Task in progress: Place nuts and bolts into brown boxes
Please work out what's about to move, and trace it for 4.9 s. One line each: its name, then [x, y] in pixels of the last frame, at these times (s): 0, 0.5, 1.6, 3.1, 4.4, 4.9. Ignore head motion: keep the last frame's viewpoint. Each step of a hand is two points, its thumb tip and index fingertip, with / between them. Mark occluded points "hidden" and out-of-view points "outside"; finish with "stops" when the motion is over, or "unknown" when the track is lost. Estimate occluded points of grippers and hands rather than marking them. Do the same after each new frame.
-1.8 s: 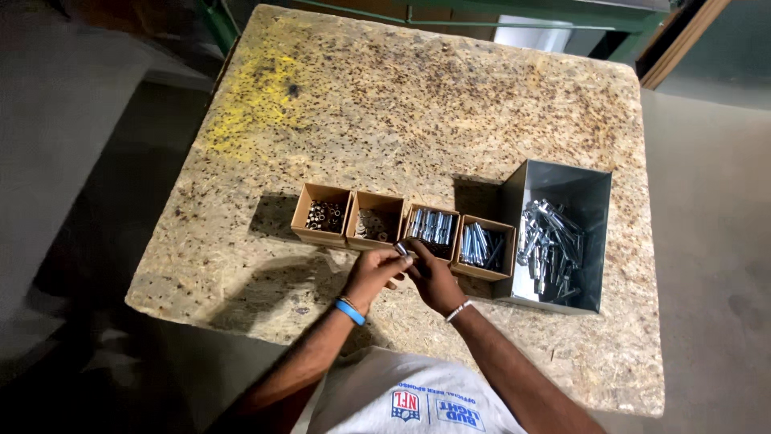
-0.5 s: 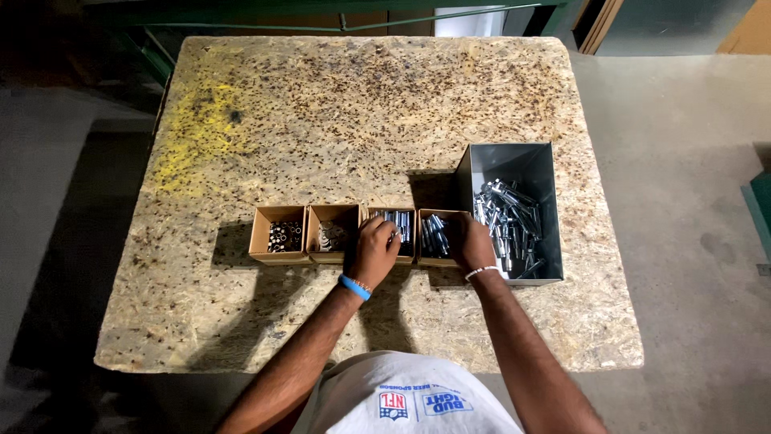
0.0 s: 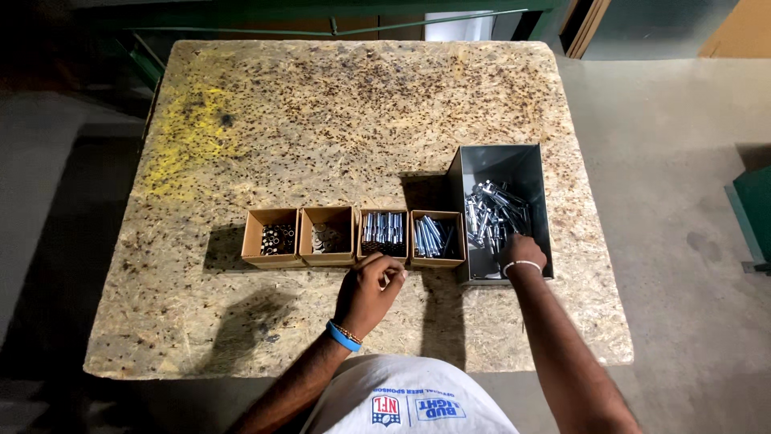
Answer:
silver anchor bolt: hidden [512, 233] [389, 279] [349, 232] [450, 241] hidden
left hand: [404, 273]/[402, 273] [393, 279]/[393, 277] [381, 274]/[379, 275] [279, 233]/[275, 217] [369, 229]/[365, 225] [379, 249]/[377, 250]
right hand: [506, 251]/[512, 248] [508, 250]/[520, 251] [390, 276]/[375, 276] [334, 236]/[341, 234] [442, 247]/[449, 240] [481, 218]/[481, 207]

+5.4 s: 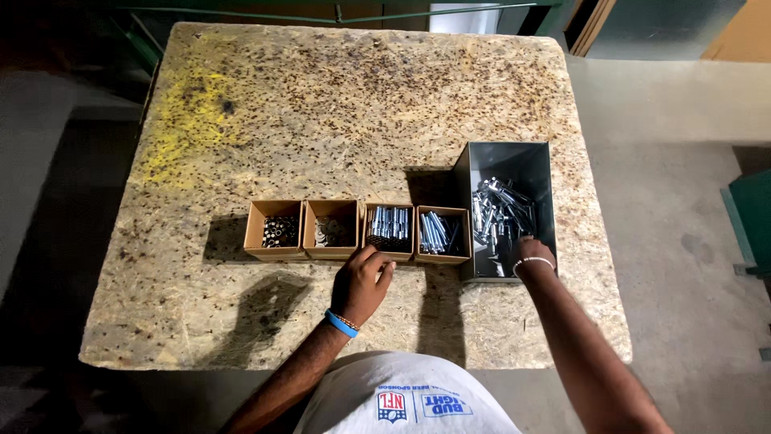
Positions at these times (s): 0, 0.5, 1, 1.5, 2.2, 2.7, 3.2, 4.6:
silver anchor bolt: hidden hidden [486, 234] [417, 274] [386, 265] [361, 253] [355, 244] [385, 256]
left hand: [389, 266]/[387, 266] [389, 269]/[386, 269] [411, 267]/[407, 261] [406, 272]/[405, 266] [367, 251]/[368, 263] [350, 242]/[346, 261] [343, 235]/[341, 250] [385, 256]/[380, 252]
right hand: [521, 252]/[528, 248] [526, 248]/[533, 244] [483, 240]/[489, 230] [413, 275]/[401, 278] [384, 264]/[377, 254] [372, 251]/[363, 245] [354, 256]/[359, 241] [377, 266]/[377, 244]

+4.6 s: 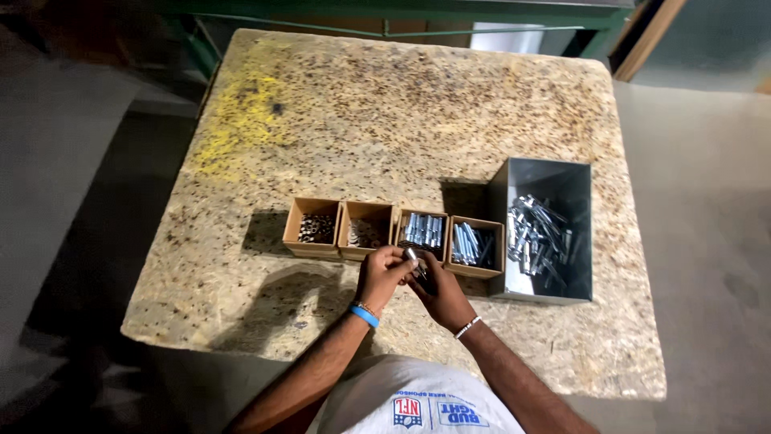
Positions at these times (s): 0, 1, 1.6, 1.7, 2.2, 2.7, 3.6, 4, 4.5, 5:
silver anchor bolt: [417, 264] [470, 263] hidden hidden hidden hidden hidden hidden hidden hidden
silver metal sleeve: [411, 256] [435, 220] hidden hidden hidden hidden hidden hidden hidden hidden
silver anchor bolt: hidden hidden hidden hidden hidden [460, 290] [423, 281] [416, 274] [411, 264] [401, 257]
left hand: [417, 264]/[412, 260] [431, 243]/[440, 228] [416, 256]/[422, 263] [408, 264]/[416, 274] [407, 280]/[417, 284] [450, 290]/[456, 277] [409, 274]/[412, 277] [402, 266]/[410, 264] [400, 256]/[403, 262] [391, 248]/[385, 261]
right hand: [409, 273]/[410, 252] [464, 271]/[469, 261] [519, 244]/[521, 230] [546, 254]/[548, 244] [559, 267]/[556, 264] [471, 283]/[455, 292] [417, 296]/[421, 279] [413, 290]/[420, 274] [415, 269]/[406, 260] [404, 272]/[401, 258]

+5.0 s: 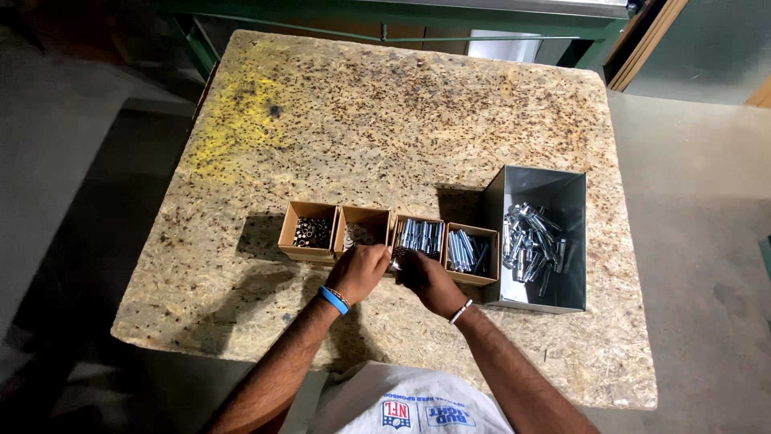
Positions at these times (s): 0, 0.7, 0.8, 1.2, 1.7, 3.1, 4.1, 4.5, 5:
silver anchor bolt: [396, 263] [383, 233] [389, 231] [397, 268] [433, 280] hidden hidden hidden hidden
silver metal sleeve: hidden hidden hidden [392, 262] [405, 227] hidden hidden hidden hidden
silver anchor bolt: hidden hidden hidden hidden hidden hidden [454, 275] [428, 279] [425, 276]
left hand: [386, 254]/[381, 267] [315, 232]/[315, 208] [318, 231]/[315, 211] [392, 263]/[389, 266] [406, 223]/[407, 217] [411, 264]/[403, 265] [434, 278]/[437, 264] [422, 276]/[420, 273] [418, 269]/[418, 273]
right hand: [399, 278]/[396, 264] [375, 241]/[378, 229] [373, 239]/[377, 231] [392, 269]/[388, 258] [433, 291]/[430, 282] [534, 274]/[536, 276] [463, 274]/[452, 277] [435, 278]/[433, 287] [426, 288]/[427, 276]

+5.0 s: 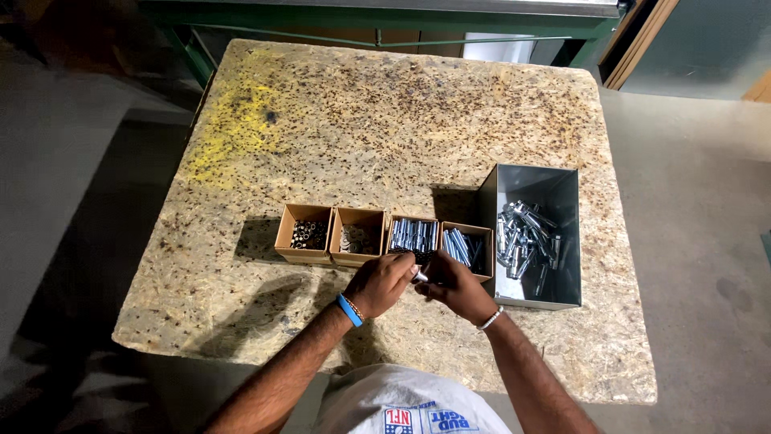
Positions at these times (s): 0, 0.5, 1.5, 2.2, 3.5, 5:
silver anchor bolt: [420, 276] [419, 280] [403, 265] [384, 248] hidden hidden
left hand: [413, 270]/[413, 273] [407, 266]/[403, 276] [324, 231]/[318, 224] [362, 253]/[361, 257] [407, 259]/[403, 261] [435, 290]/[430, 291]
right hand: [421, 288]/[422, 276] [422, 275]/[415, 269] [404, 272]/[398, 274] [387, 260]/[381, 253] [515, 253]/[517, 235] [438, 286]/[436, 298]

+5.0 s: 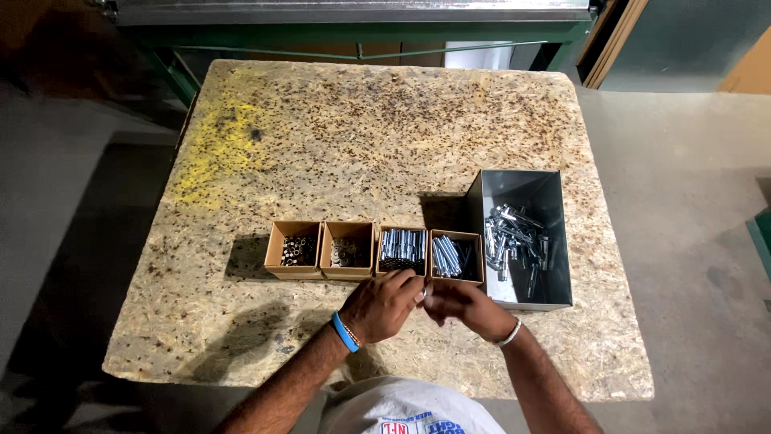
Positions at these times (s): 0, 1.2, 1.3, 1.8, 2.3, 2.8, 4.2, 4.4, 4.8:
silver anchor bolt: [425, 293] [414, 285] [419, 291] [400, 277] [392, 254] [376, 252] hidden hidden hidden
left hand: [422, 297]/[418, 298] [406, 276]/[402, 288] [403, 275]/[398, 287] [394, 269]/[386, 284] [316, 243]/[310, 243] [350, 264]/[349, 269] [397, 261]/[390, 266] [394, 272]/[387, 282] [403, 275]/[394, 286]
right hand: [424, 293]/[424, 305] [409, 298]/[412, 280] [416, 283]/[409, 278] [403, 286]/[395, 281] [388, 263]/[385, 251] [371, 258]/[364, 253] [492, 246]/[494, 236] [536, 260]/[538, 260] [535, 270]/[538, 275]

